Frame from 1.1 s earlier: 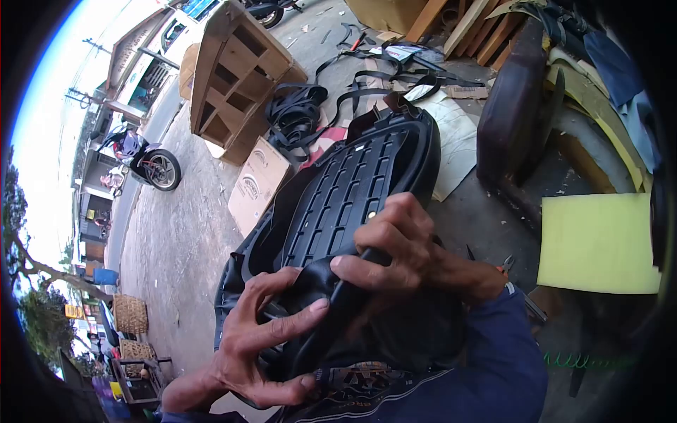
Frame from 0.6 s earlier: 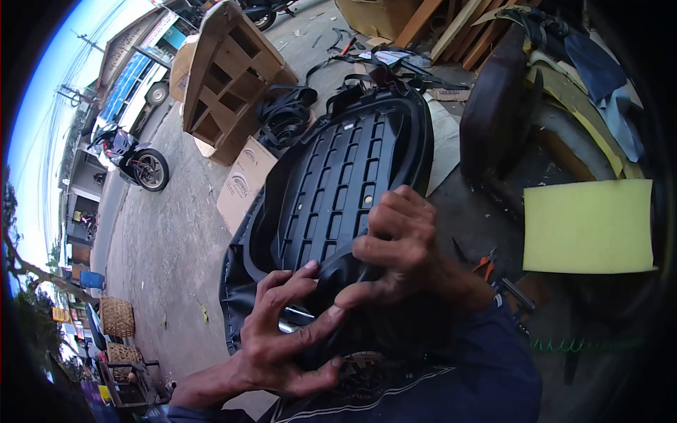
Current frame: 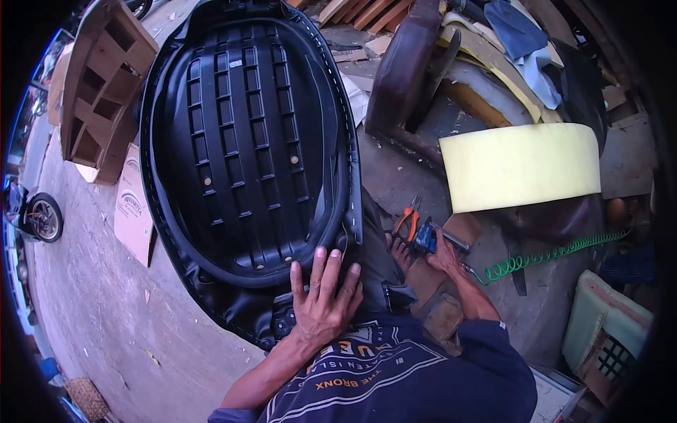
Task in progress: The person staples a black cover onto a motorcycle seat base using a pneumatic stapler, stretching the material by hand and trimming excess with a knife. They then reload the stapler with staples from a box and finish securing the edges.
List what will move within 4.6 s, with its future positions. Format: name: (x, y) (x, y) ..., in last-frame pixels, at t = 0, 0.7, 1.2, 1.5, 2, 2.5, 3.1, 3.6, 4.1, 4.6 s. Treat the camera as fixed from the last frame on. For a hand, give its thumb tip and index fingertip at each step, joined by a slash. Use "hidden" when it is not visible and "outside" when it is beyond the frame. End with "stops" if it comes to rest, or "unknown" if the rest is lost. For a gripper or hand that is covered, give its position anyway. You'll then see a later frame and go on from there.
black motorcycle seat with cover: (250, 169) (234, 174) (232, 177) (233, 175) (233, 173) (236, 167) (235, 164) (329, 197) stops
blue pneumatic stapler: (434, 239) (389, 277) (379, 276) (386, 287) (383, 286) (468, 258) (452, 255) (445, 270) (588, 270) (474, 247)
left hand: (354, 285)/(356, 263) (347, 274)/(348, 253) (341, 276)/(339, 247) (345, 273)/(347, 252) (345, 271)/(345, 255) (347, 271)/(352, 248) (358, 280)/(362, 262) (376, 290)/(359, 261) (440, 326)/(397, 281) (442, 275)/(428, 270)
right hand: (431, 249)/(436, 227) (381, 292)/(382, 258) (382, 294)/(381, 261) (382, 299)/(382, 263) (379, 297)/(378, 264) (450, 274)/(476, 246) (435, 271)/(457, 249) (419, 278)/(414, 289) (537, 245)/(525, 244) (510, 324)/(509, 325)

